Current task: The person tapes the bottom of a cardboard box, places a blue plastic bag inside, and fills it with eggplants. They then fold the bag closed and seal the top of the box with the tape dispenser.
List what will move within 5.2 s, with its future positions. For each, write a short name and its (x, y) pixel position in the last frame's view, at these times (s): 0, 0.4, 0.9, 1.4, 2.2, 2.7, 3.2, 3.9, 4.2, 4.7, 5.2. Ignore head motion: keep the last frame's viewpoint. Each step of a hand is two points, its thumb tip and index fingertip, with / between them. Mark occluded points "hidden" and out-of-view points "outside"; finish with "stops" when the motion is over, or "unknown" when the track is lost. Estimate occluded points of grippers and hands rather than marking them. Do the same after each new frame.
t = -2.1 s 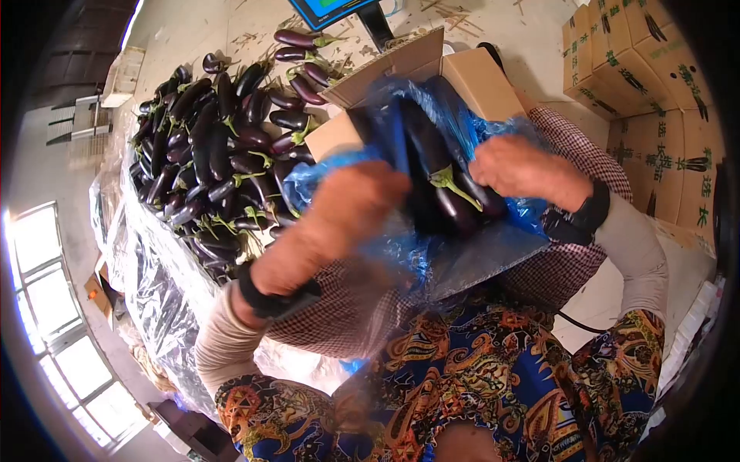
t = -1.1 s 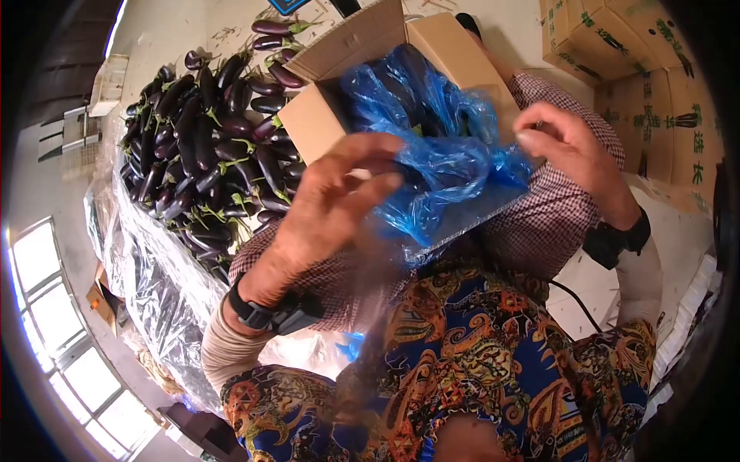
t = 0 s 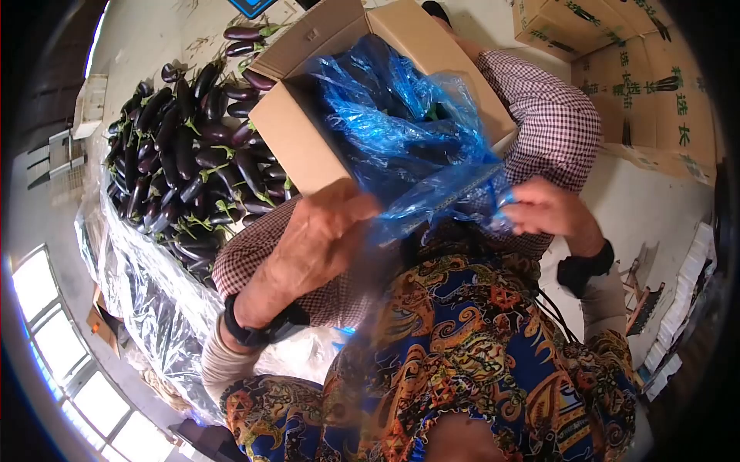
blue plastic bag: (410, 139) (408, 115) (392, 113) (390, 109) (369, 111) (390, 119) (395, 112) (390, 93) (391, 96) stops
left hand: (357, 226)/(376, 209) (381, 100)/(391, 97) (389, 107)/(401, 68) (387, 81)/(384, 61) (294, 51)/(299, 31) (339, 104)/(344, 68) (378, 113)/(345, 67) (380, 110)/(344, 64) (390, 155)/(357, 75) (390, 155)/(362, 74) (390, 153)/(371, 89)
right hand: (506, 213)/(507, 224) (458, 98)/(441, 74) (398, 88)/(387, 86) (437, 80)/(433, 71) (370, 111)/(364, 81) (402, 108)/(386, 74) (418, 197)/(408, 150) (413, 168)/(403, 139) (414, 161)/(405, 117) (445, 81)/(460, 86) (375, 111)/(365, 87)

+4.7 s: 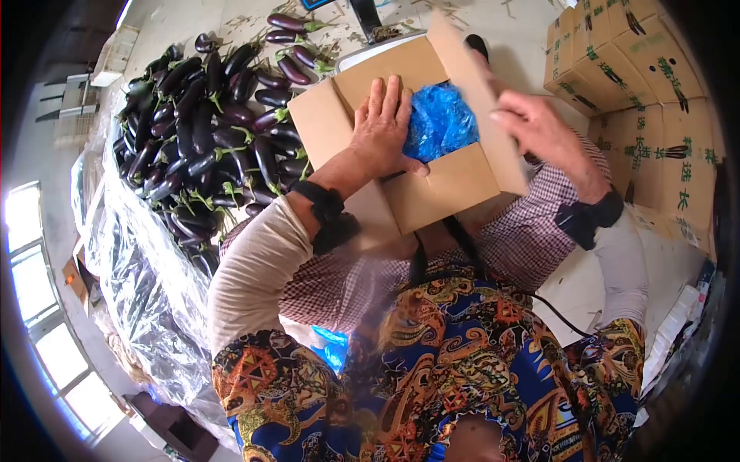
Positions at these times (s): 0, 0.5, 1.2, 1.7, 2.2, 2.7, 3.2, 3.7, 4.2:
cardboard box: (414, 136) (411, 135) (412, 133) (409, 132) (420, 131) (419, 131) (409, 102) stops
blue plastic bag: (439, 121) (439, 121) (401, 129) (407, 137) (407, 137) hidden hidden hidden hidden
left hand: (421, 174)/(412, 92) (421, 172)/(416, 109) (397, 171)/(414, 131) (386, 129)/(391, 96) (384, 114)/(345, 79) (414, 114)/(385, 81) (409, 74)/(394, 44) (402, 68)/(392, 37) (405, 81)/(401, 34)
right hand: (493, 119)/(503, 126) (420, 131)/(417, 106) (444, 125)/(438, 103) (431, 126)/(421, 98) (433, 125)/(426, 99) (438, 129)/(458, 83) (433, 118)/(455, 73) (539, 81)/(530, 58) (433, 40)/(440, 14)

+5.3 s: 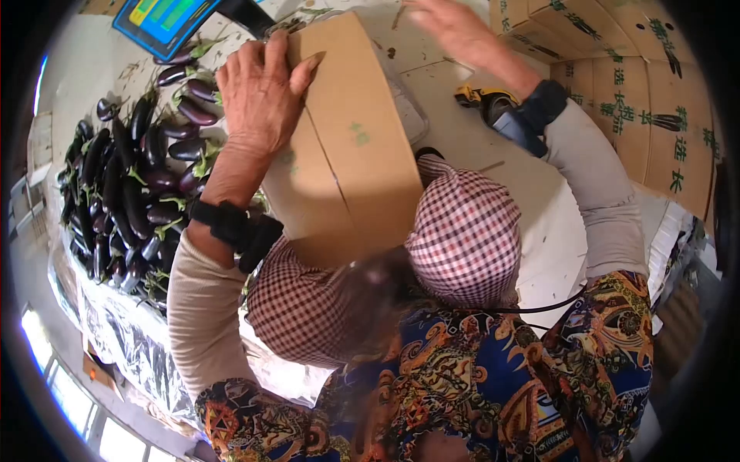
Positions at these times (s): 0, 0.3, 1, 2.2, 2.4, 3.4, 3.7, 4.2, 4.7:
cardboard box: (335, 150) (336, 144) (329, 141) (293, 161) (293, 161) (293, 161) (286, 152) (251, 167) (249, 160)
yellow tape dispenser: (486, 104) (486, 104) (477, 57) (267, 132) (253, 142) (289, 146) (296, 144) (301, 144) (294, 149)
left hand: (314, 63)/(284, 34) (304, 61)/(282, 25) (301, 60)/(273, 33) (189, 177)/(209, 173) (200, 175)/(219, 181) (222, 173)/(233, 177) (277, 147)/(272, 149) (243, 126)/(237, 118) (276, 70)/(251, 46)
right hand: (409, 16)/outside (516, 103)/(512, 81) (488, 69)/(481, 41) (321, 162)/(266, 97) (308, 165)/(250, 104) (340, 163)/(297, 106) (347, 160)/(299, 106) (353, 158)/(302, 105) (344, 166)/(303, 109)

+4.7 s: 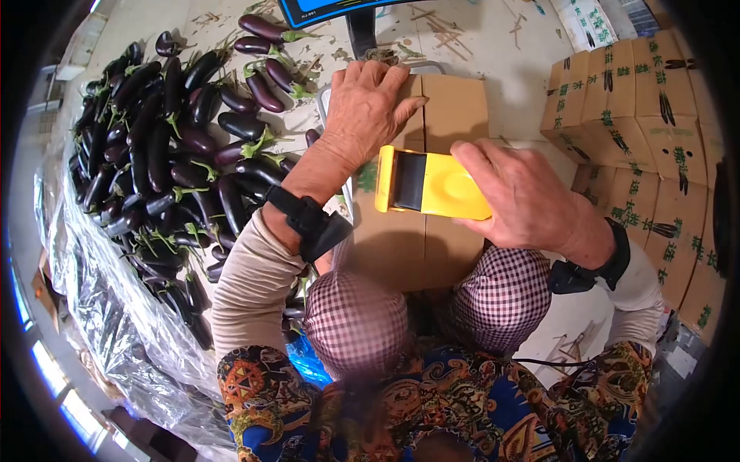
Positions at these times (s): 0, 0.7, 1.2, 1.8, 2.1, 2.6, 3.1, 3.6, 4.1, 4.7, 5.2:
cardboard box: (419, 179) (427, 218) (429, 210) (435, 185) (429, 179) (440, 167) (406, 168) (389, 172) (422, 162) (450, 157) (479, 159)
yellow tape dispenser: (431, 184) (435, 182) (440, 179) (533, 190) (506, 181) (535, 179) (381, 146) (468, 164) (489, 171) (481, 172) (536, 168)
left hand: (420, 102)/(407, 67) (435, 103)/(429, 80) (436, 99)/(431, 79) (432, 105)/(434, 86) (335, 134)/(343, 129) (390, 138)/(408, 148) (331, 119)/(334, 109) (325, 115)/(321, 112) (321, 127)/(316, 117) (332, 116)/(340, 123) (383, 108)/(408, 123)
right hand: (466, 215)/(465, 156) (462, 210)/(471, 164) (479, 197)/(467, 149) (545, 210)/(549, 174) (510, 199)/(517, 170) (542, 201)/(555, 162) (414, 173)/(420, 128) (491, 192)/(501, 154) (499, 192)/(512, 160) (485, 195)/(499, 167) (546, 195)/(562, 155)

